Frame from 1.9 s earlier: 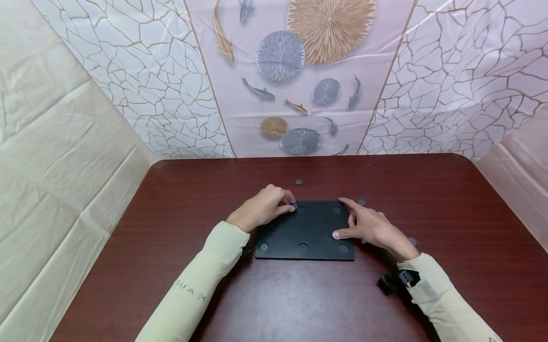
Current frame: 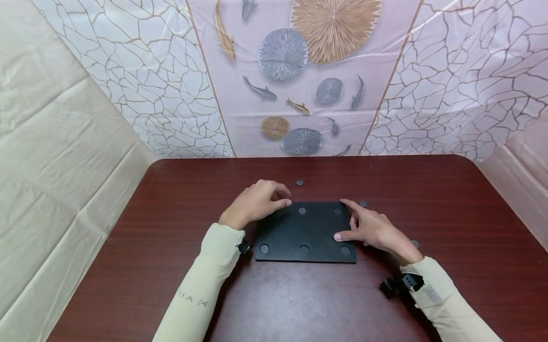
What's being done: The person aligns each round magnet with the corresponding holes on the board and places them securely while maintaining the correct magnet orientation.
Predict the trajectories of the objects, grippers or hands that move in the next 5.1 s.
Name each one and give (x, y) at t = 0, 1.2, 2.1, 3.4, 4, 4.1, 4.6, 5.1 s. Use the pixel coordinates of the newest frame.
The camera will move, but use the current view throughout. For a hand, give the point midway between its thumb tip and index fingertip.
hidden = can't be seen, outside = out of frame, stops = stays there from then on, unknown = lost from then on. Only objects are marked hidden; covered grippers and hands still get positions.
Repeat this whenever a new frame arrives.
left hand: (296, 200) (271, 204) stops
right hand: (341, 217) (341, 217) (365, 196) (366, 205) (365, 204) (365, 203) (367, 199) (364, 197)

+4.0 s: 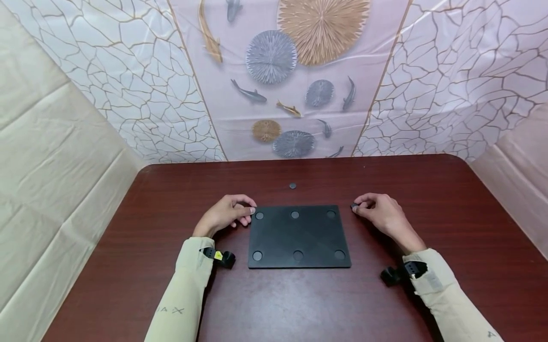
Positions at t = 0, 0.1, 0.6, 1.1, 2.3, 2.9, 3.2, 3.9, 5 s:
round gray magnet: (354, 206) (354, 205) (356, 202) (354, 199) (335, 208) (333, 211) stops
right hand: (359, 206) (358, 205) (360, 201) (357, 199) (341, 208) (338, 212) (337, 212) (336, 211) (351, 208)

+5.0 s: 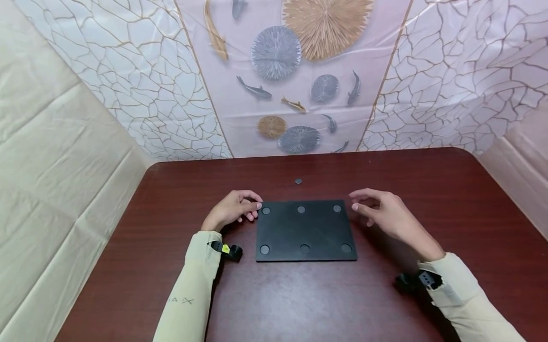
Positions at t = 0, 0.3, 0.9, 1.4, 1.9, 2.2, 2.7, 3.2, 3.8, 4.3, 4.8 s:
round gray magnet: (414, 239) (414, 239) (414, 239) (414, 239) (414, 239) (414, 240) (415, 241) (414, 241) (410, 242) (408, 243) (395, 238)
right hand: (356, 202) (371, 206) (401, 217) (422, 231) (415, 237) (415, 240) (416, 241) (415, 241) (411, 241) (410, 243) (398, 238)

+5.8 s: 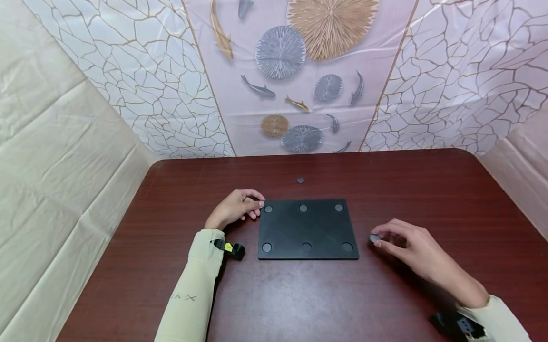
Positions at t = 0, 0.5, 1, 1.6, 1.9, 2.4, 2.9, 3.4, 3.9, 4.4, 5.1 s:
round gray magnet: (374, 237) (367, 236) (357, 238) (354, 241) (352, 241) (349, 245) stops
right hand: (377, 237) (370, 237) (361, 239) (358, 241) (355, 241) (352, 244) (351, 245) (352, 239) (354, 222) (341, 200) (324, 187)

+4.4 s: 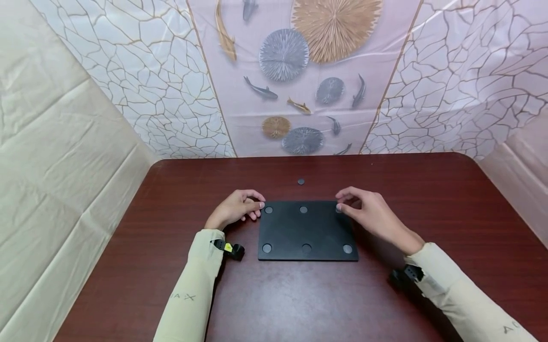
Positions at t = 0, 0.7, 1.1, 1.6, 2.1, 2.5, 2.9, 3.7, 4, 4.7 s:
right hand: (342, 202) (325, 188) (318, 188) (313, 183) (309, 182) (306, 181) (306, 182) (305, 184) stops

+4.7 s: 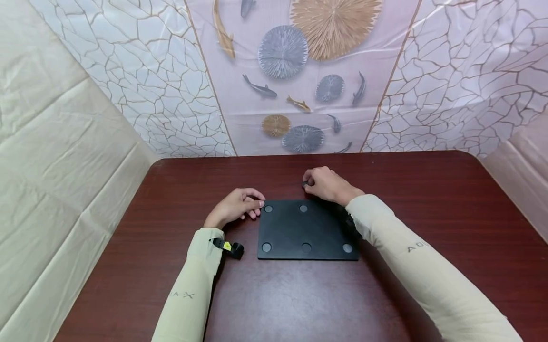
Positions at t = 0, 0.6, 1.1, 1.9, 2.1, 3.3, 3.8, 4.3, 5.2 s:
round gray magnet: (305, 183) (309, 184) (311, 191) (315, 203) (316, 205) (312, 228) (309, 239) (308, 244) (306, 247)
right hand: (309, 185) (313, 185) (316, 191) (320, 203) (321, 206) (317, 229) (314, 239) (313, 244) (311, 246)

